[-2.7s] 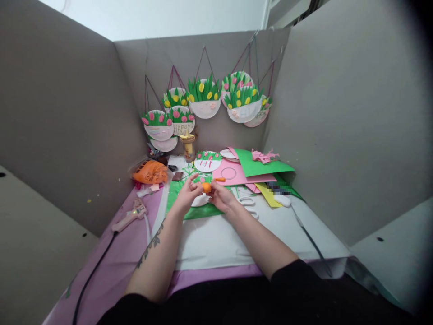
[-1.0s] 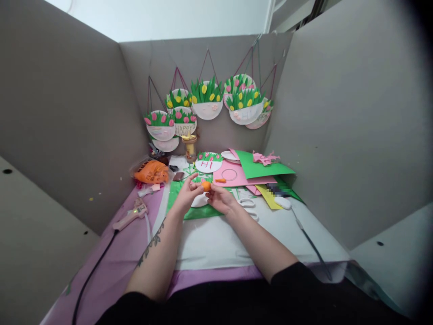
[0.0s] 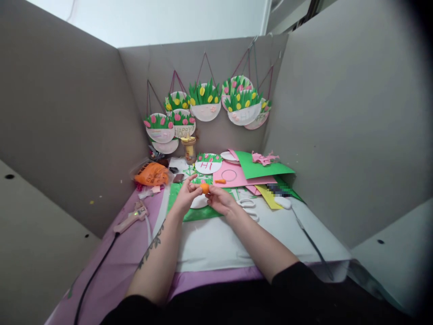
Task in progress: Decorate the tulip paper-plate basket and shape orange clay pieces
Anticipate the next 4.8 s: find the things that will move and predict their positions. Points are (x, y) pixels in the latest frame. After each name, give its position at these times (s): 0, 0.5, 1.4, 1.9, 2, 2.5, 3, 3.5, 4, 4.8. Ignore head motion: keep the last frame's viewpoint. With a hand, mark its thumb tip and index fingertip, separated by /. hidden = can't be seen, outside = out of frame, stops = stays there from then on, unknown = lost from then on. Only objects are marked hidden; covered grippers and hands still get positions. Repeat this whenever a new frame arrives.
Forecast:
orange clay ball: (205, 189) (205, 187) (205, 186) (205, 187) (205, 187) (205, 188) (206, 188) (206, 185) (205, 189) (199, 198)
left hand: (203, 188)/(197, 176) (204, 189)/(198, 175) (205, 190)/(196, 173) (205, 190)/(197, 173) (205, 190)/(197, 174) (203, 188)/(198, 177) (205, 189)/(199, 178) (201, 184)/(202, 179) (204, 189)/(198, 174) (190, 179)/(203, 178)
right hand: (208, 186)/(209, 186) (208, 185)/(209, 185) (209, 184)/(210, 185) (209, 186)/(209, 186) (208, 186)/(208, 186) (208, 187)/(209, 186) (208, 186)/(208, 186) (206, 190)/(206, 187) (207, 189)/(206, 182) (201, 198)/(199, 189)

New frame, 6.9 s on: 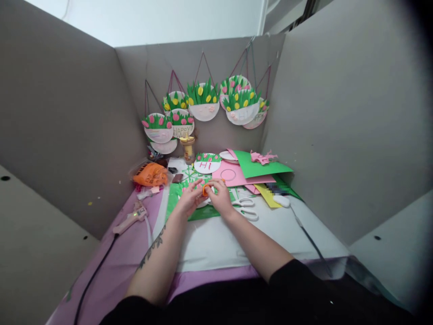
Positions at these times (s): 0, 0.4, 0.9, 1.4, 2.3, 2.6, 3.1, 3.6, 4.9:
orange clay ball: (206, 190) (206, 190) (207, 190) (206, 190) (197, 196) (197, 196) (198, 196) (197, 196) (201, 186)
left hand: (204, 187)/(202, 179) (202, 184)/(204, 180) (205, 187)/(207, 181) (205, 187)/(206, 181) (195, 194)/(195, 180) (190, 195)/(192, 185) (192, 196)/(193, 188) (187, 193)/(189, 188) (200, 187)/(197, 181)
right hand: (207, 187)/(205, 185) (207, 187)/(206, 186) (208, 186)/(207, 185) (209, 187)/(206, 183) (214, 187)/(212, 179) (208, 196)/(201, 189) (205, 197)/(200, 188) (194, 199)/(198, 190) (203, 190)/(202, 182)

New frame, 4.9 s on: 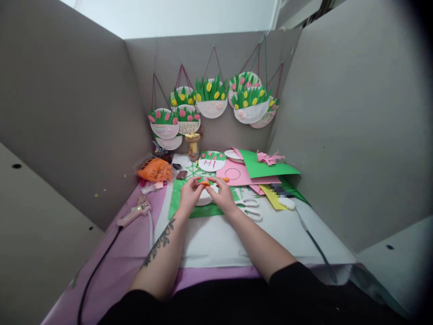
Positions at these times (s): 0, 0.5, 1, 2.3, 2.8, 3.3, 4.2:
left hand: (205, 184)/(201, 178) (206, 183)/(207, 179) (206, 184)/(207, 180) stops

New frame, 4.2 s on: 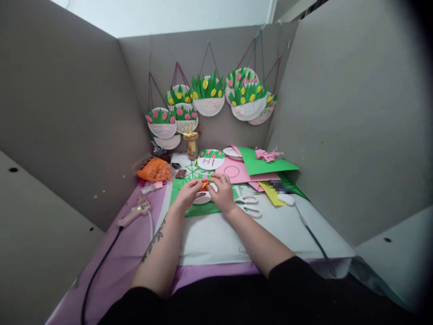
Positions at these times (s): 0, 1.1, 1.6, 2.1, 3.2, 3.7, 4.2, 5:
orange clay ball: (205, 187) (205, 187) (205, 188) (205, 187) (205, 186) (206, 188) (211, 195) (183, 204)
left hand: (203, 182)/(206, 181) (204, 181)/(207, 183) (203, 180)/(207, 184) (203, 181)/(208, 182) (202, 180)/(207, 182) (204, 183)/(208, 183) (213, 199)/(215, 190) (182, 206)/(186, 189)
right hand: (209, 184)/(206, 180) (208, 184)/(205, 180) (209, 184)/(205, 182) (209, 184)/(205, 182) (209, 184)/(206, 182) (208, 184)/(205, 181) (224, 174)/(223, 171) (221, 177)/(220, 174)

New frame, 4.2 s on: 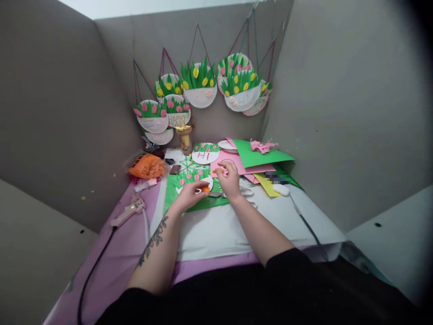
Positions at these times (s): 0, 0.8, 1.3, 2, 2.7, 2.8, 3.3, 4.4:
orange clay ball: (206, 190) (177, 200) stops
small brown clay packet: (175, 170) (175, 170) (175, 170) (175, 170) (179, 168) (183, 168) (202, 172) (209, 177)
left hand: (208, 194)/(209, 184) (176, 202)/(180, 185) (168, 189)/(169, 182) (178, 202)/(177, 188) (181, 167)/(175, 164) (183, 168)/(176, 165) (185, 164)/(184, 158) (209, 182)/(209, 168)
right hand: (218, 168)/(217, 164) (215, 171)/(214, 168) (214, 172)/(213, 170) (209, 175)/(208, 175) (208, 177)/(206, 178) (207, 177)/(205, 178) (207, 175)/(205, 171) (214, 173)/(212, 174)

